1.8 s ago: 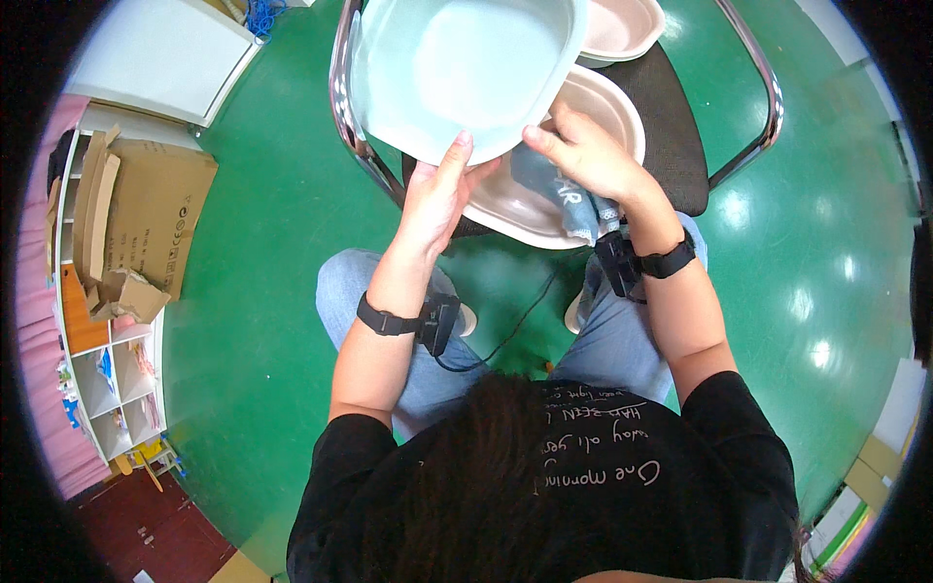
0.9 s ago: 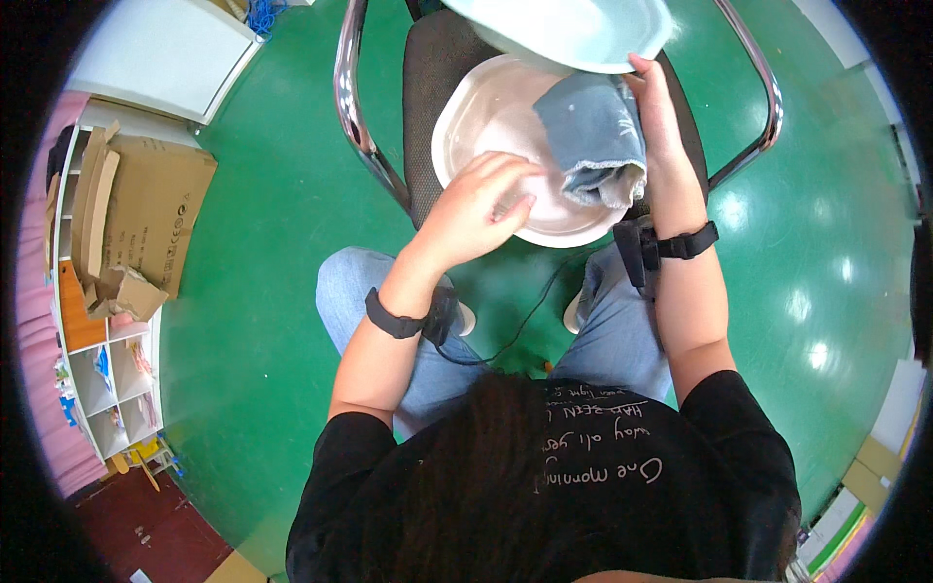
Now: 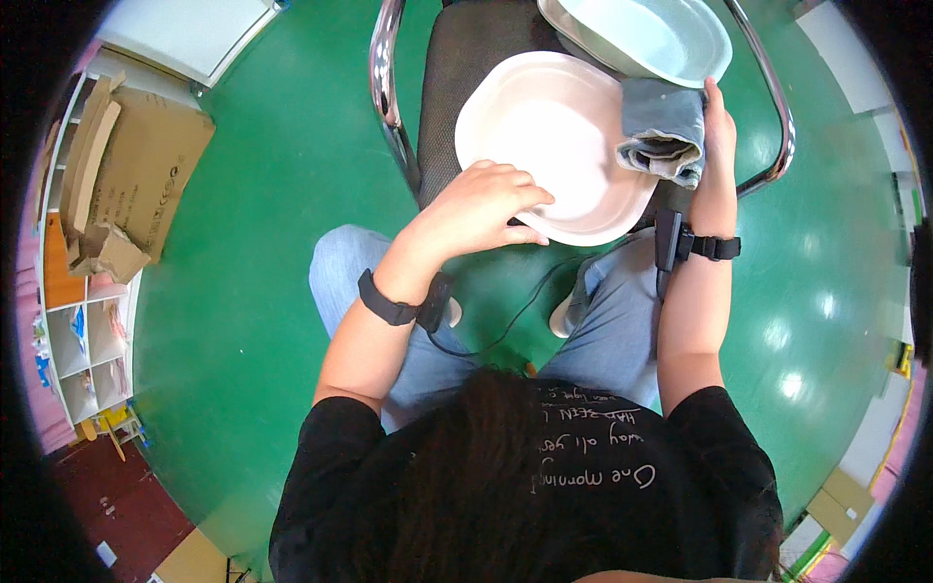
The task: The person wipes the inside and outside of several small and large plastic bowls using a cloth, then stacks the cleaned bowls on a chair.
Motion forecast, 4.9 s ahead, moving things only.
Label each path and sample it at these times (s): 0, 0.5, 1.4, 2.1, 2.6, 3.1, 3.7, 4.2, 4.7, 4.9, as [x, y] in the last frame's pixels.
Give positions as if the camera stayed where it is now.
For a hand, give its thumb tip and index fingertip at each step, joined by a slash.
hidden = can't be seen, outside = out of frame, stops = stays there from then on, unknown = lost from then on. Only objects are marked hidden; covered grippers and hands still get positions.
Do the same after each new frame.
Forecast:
light blue plastic bowl: [646, 35] [641, 30] [626, 21] [618, 16] [591, 10] stops
pale pink plastic bowl: [555, 147] [555, 147] [559, 144] [558, 143] [548, 125] [524, 119] [524, 118] [541, 121] [541, 113] [545, 107]
blue-gray cloth: [662, 130] [661, 126] [650, 121] [654, 128] [715, 145] [586, 103] [577, 80] [621, 79] [630, 54] [645, 34]
left hand: [538, 241]/[549, 203] [543, 242]/[548, 202] [552, 241]/[551, 205] [545, 238]/[549, 202] [553, 207]/[552, 192] [521, 141]/[523, 140] [497, 120]/[507, 122] [508, 133]/[516, 127] [499, 132]/[518, 120] [484, 128]/[513, 110]
right hand: [708, 77]/[682, 91] [706, 75]/[680, 80] [669, 67]/[681, 44] [671, 74]/[670, 64] [769, 125]/[756, 112] [564, 150]/[591, 90] [587, 61]/[581, 16] [619, 42]/[608, 25] [633, 44]/[618, 24] [653, 31]/[640, 5]

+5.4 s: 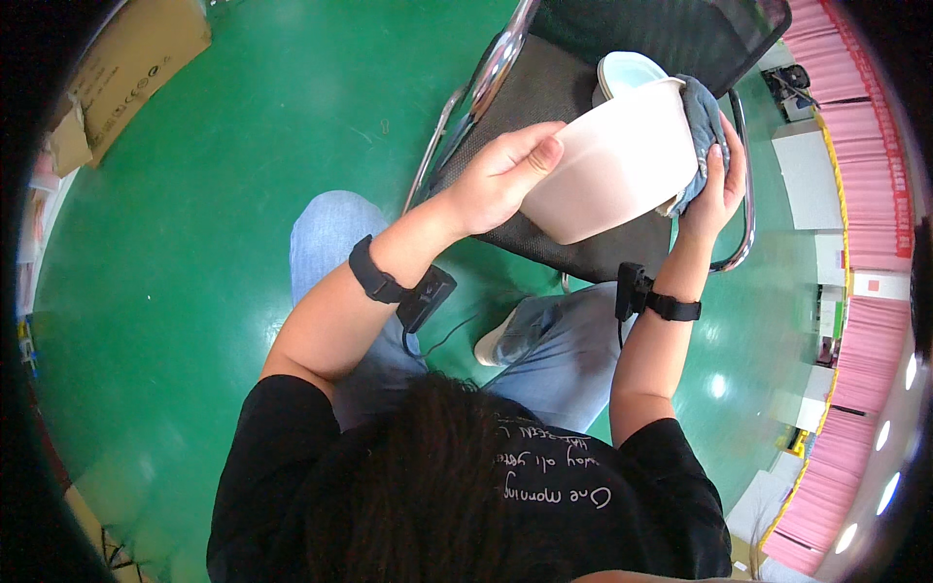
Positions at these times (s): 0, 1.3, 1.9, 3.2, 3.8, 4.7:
pale pink plastic bowl: [612, 163] [548, 190] [568, 142] [568, 110] [582, 111] [607, 162]
blue-gray cloth: [701, 134] [611, 120] [586, 146] [585, 219] [669, 208] [686, 259]
left hand: [559, 142]/[586, 140] [544, 124]/[568, 128] [524, 122]/[560, 113] [465, 70]/[522, 65] [452, 69]/[514, 61] [499, 93]/[549, 102]
right hand: [715, 143]/[718, 116] [582, 192]/[571, 161] [558, 230]/[533, 198] [562, 250]/[547, 237] [638, 222]/[654, 217] [704, 235]/[715, 215]

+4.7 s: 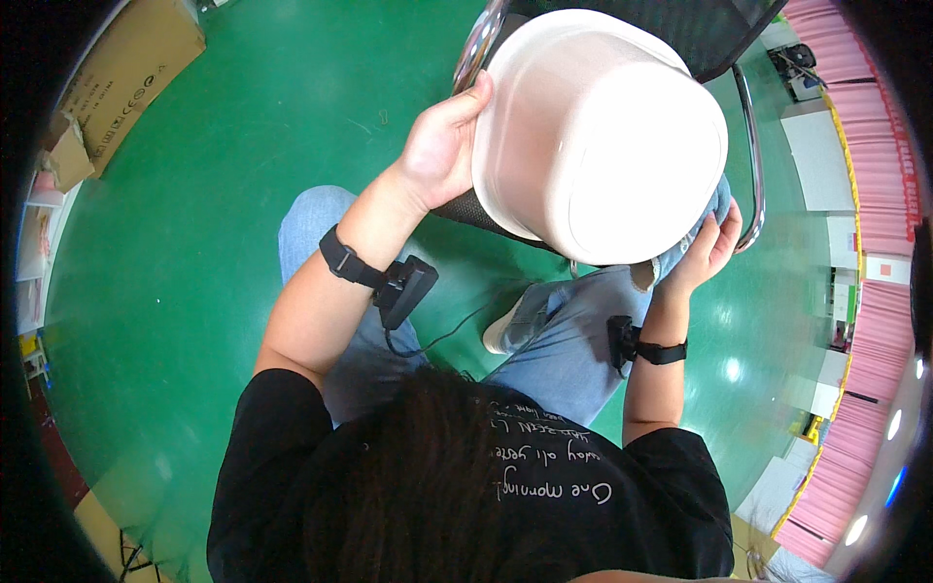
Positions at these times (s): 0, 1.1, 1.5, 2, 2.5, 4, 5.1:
pale pink plastic bowl: [598, 138] [578, 184] [555, 173] [544, 168] [545, 167] [549, 158] [564, 171]
blue-gray cloth: [691, 240] [690, 196] [645, 161] [602, 185] [602, 211] [613, 206] [661, 238]
left hand: [478, 75]/[533, 81] [520, 110]/[554, 128] [504, 106]/[537, 121] [495, 102]/[521, 112] [487, 103]/[508, 108] [542, 124]/[526, 103] [550, 251]/[575, 224]
right hand: [709, 215]/[721, 194] [703, 206]/[717, 180] [642, 191]/[649, 160] [586, 248]/[575, 218] [593, 268]/[582, 241] [608, 232]/[604, 196] [693, 224]/[696, 205]

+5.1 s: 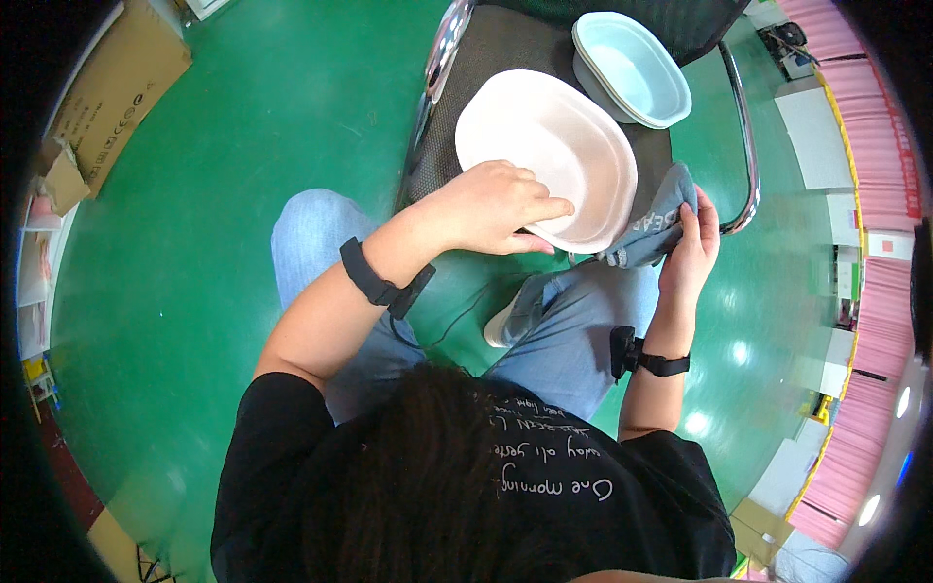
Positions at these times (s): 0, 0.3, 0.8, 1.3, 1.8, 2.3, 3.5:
pale pink plastic bowl: [548, 159] [547, 167] [566, 178] [591, 207] [588, 208] [578, 211] [575, 214]
blue-gray cloth: [655, 222] [663, 199] [559, 168] [583, 190] [565, 204] [575, 222] [623, 210]
left hand: [540, 241]/[563, 211] [506, 162]/[504, 98] [502, 155]/[527, 84] [543, 199]/[596, 140] [541, 199]/[599, 144] [531, 192]/[587, 132] [524, 183]/[588, 138]
right hand: [686, 205]/[688, 186] [701, 192]/[711, 171] [564, 229]/[567, 174] [570, 201]/[593, 152] [570, 216]/[561, 157] [541, 251]/[526, 210] [602, 242]/[602, 238]

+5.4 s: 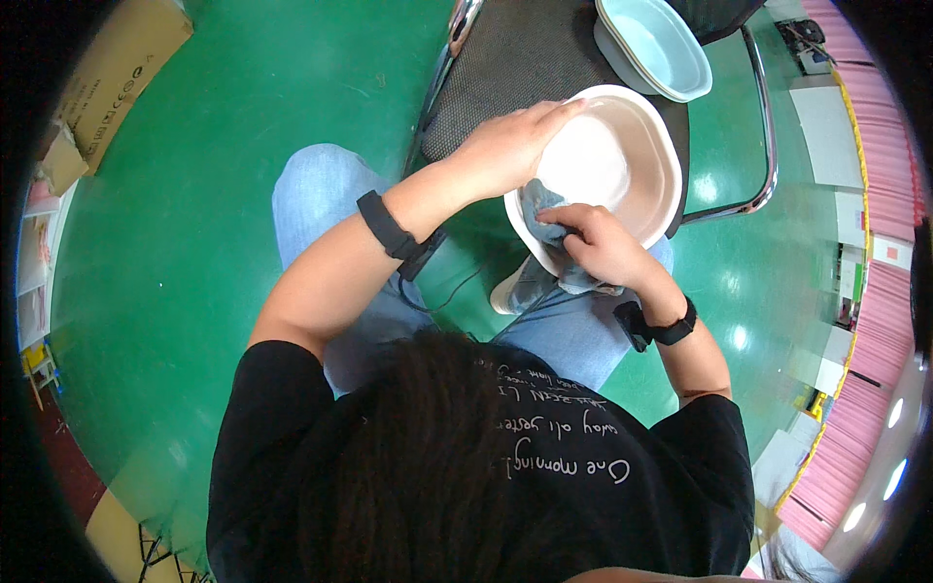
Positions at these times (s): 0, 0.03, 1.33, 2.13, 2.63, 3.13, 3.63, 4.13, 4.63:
pale pink plastic bowl: [595, 178] [595, 178] [594, 190] [593, 194] [593, 193] [587, 199] [577, 204] [576, 201] [595, 172]
blue-gray cloth: [555, 226] [556, 227] [573, 176] [614, 160] [619, 184] [567, 236] [554, 209] [605, 177] [713, 180]
left hand: [548, 136]/[582, 99] [547, 136]/[581, 97] [534, 144]/[558, 99] [532, 143]/[561, 100] [533, 142]/[561, 100] [531, 153]/[568, 106] [538, 148]/[585, 105] [528, 136]/[528, 87] [523, 113]/[520, 82]
right hand: [575, 238]/[544, 218] [577, 237]/[549, 222] [605, 216]/[562, 180] [657, 175]/[635, 140] [618, 217]/[613, 202] [579, 258]/[560, 243] [560, 205]/[544, 178] [653, 184]/[644, 158] [718, 187]/[725, 172]

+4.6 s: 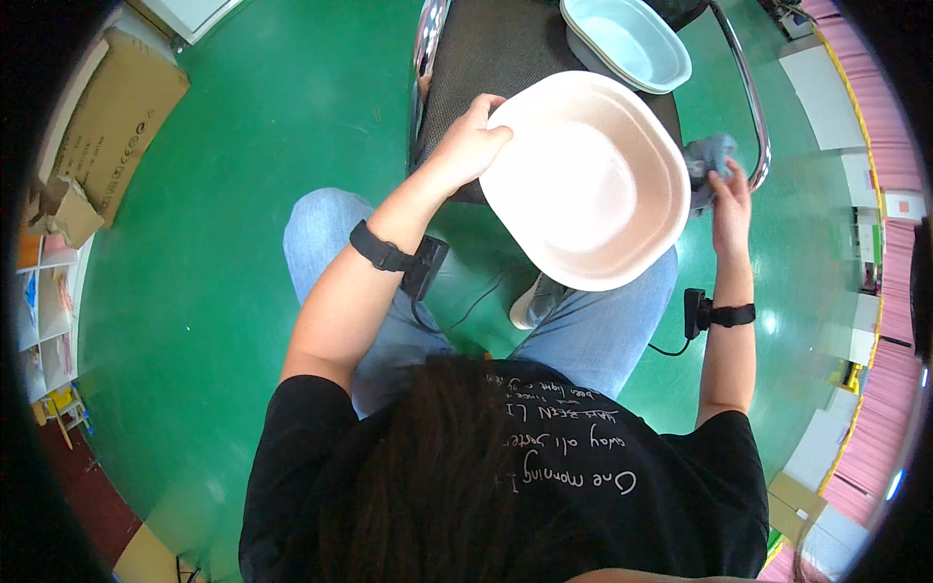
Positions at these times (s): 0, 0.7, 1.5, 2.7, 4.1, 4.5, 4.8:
light blue plastic bowl: [625, 39] [625, 39] [625, 39] [593, 51] hidden hidden hidden
pale pink plastic bowl: [585, 179] [580, 124] [661, 30] [625, 39] [573, 141] [565, 152] [561, 153]
blue-gray cloth: [706, 166] [640, 161] stops
left hand: [506, 132]/[499, 102] [501, 112]/[478, 83] [517, 128]/[485, 71] [538, 158]/[535, 94] [490, 110]/[486, 98] [485, 124]/[474, 110] [488, 123]/[474, 116]
right hand: [713, 173]/[717, 156] [670, 156]/[662, 141] [698, 71]/[691, 76] [656, 82]/[655, 86] [636, 166]/[629, 146] [622, 173]/[625, 157] [612, 171]/[613, 159]

